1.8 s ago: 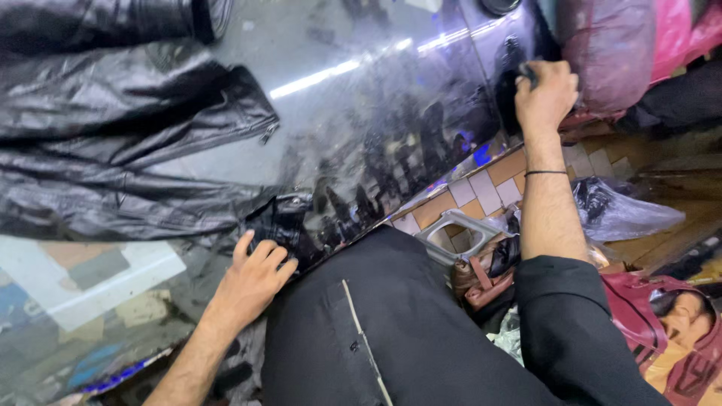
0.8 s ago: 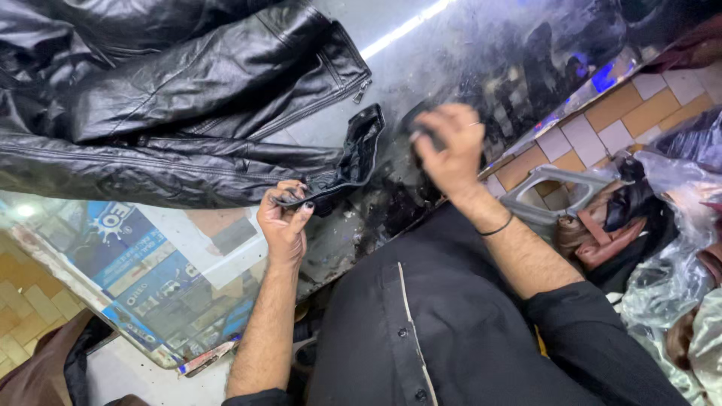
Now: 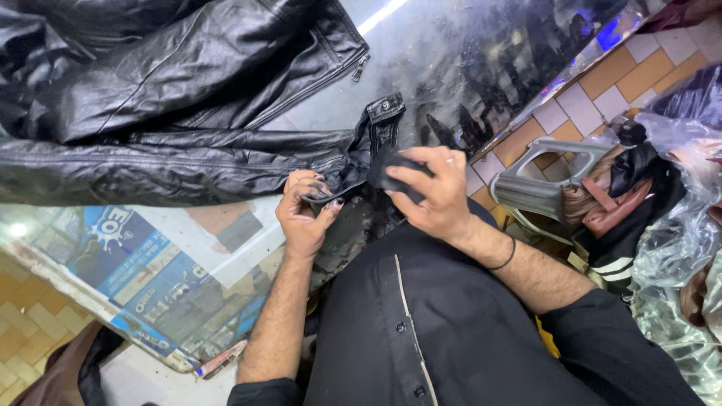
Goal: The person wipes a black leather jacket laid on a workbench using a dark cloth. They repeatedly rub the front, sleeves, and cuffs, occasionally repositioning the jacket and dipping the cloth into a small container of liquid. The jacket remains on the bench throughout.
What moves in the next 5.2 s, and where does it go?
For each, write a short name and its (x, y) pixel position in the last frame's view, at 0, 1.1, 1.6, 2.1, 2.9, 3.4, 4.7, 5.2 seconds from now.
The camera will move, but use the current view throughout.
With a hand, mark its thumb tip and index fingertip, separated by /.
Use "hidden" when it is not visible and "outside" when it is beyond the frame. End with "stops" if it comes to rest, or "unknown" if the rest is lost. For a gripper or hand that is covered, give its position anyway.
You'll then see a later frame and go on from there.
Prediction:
black leather jacket: (147, 85) (132, 107) (111, 138) (204, 139) (215, 115) (215, 103) (223, 92) outside
black sponge pad: (393, 171) (391, 194) (412, 173) (362, 151) (319, 136) (348, 191) (390, 194) outside
left hand: (340, 201)/(320, 199) (374, 209)/(361, 170) (368, 215)/(352, 184) (402, 199)/(365, 201) (389, 180)/(370, 185) (387, 177)/(371, 184) (399, 178)/(363, 190) (386, 184)/(353, 192)
right hand: (398, 176)/(402, 156) (395, 212)/(398, 189) (415, 189)/(418, 167) (392, 155)/(374, 131) (351, 129)/(331, 115) (390, 181)/(364, 180) (429, 181)/(400, 184) outside

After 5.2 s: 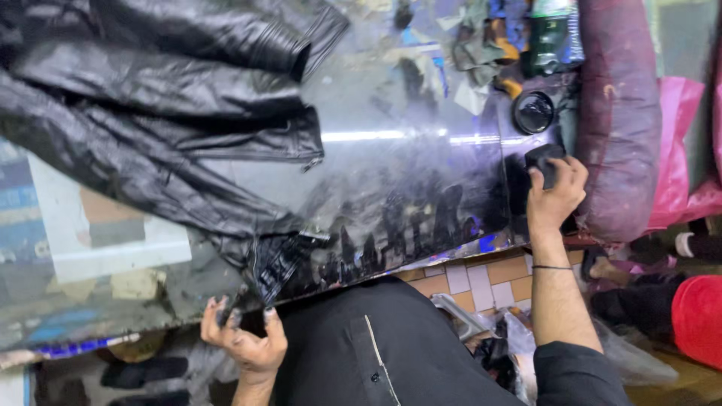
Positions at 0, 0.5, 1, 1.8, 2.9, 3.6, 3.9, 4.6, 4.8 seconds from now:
black sponge pad: (545, 164) (536, 178) (536, 178) (536, 178) (536, 178) (536, 178) (536, 178) hidden hidden
small grey-green rag: (476, 74) (476, 74) (388, 196) (375, 220) (368, 227) (362, 213) (367, 219) (445, 48) (441, 28)
left hand: (268, 309)/(235, 310) (358, 258)/(342, 235) (366, 214)/(364, 188) (371, 230)/(365, 211) (372, 230)/(359, 221) (358, 226)/(360, 212) (364, 231)/(368, 213) (175, 312)/(134, 319) (179, 285)/(133, 295)
right hand: (534, 168)/(552, 159) (460, 69)/(477, 38) (390, 201)/(394, 195) (372, 215)/(378, 214) (370, 213)/(377, 188) (375, 222)/(370, 207) (383, 213)/(376, 207) (449, 51)/(449, 43) (444, 32)/(443, 23)

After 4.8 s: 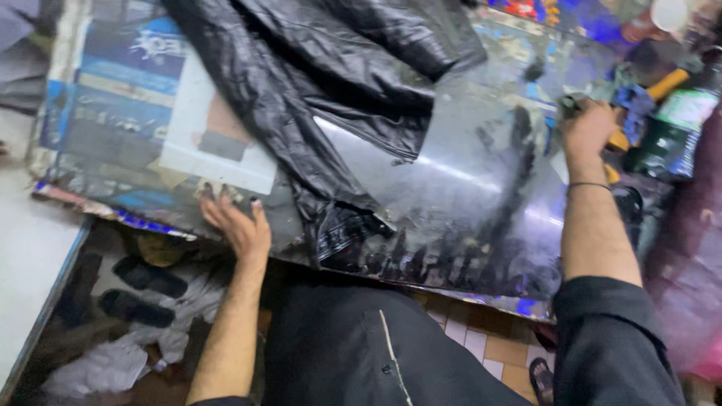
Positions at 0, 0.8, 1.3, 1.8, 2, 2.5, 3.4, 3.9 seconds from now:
black leather jacket: (327, 73) (327, 73) (327, 73) (327, 73) (327, 73) (327, 73) outside outside
left hand: (258, 201)/(224, 188) (264, 194)/(243, 169) (98, 245)/(73, 235) (117, 336)/(116, 327) (66, 288)/(59, 274) (6, 15)/(13, 6) outside outside
right hand: (574, 108)/(577, 101) (253, 190)/(242, 162) (148, 104)/(140, 80) (130, 115)/(126, 98) (103, 126)/(99, 110) (47, 143)/(59, 117) (85, 139)/(87, 105) (49, 132)/(56, 108)

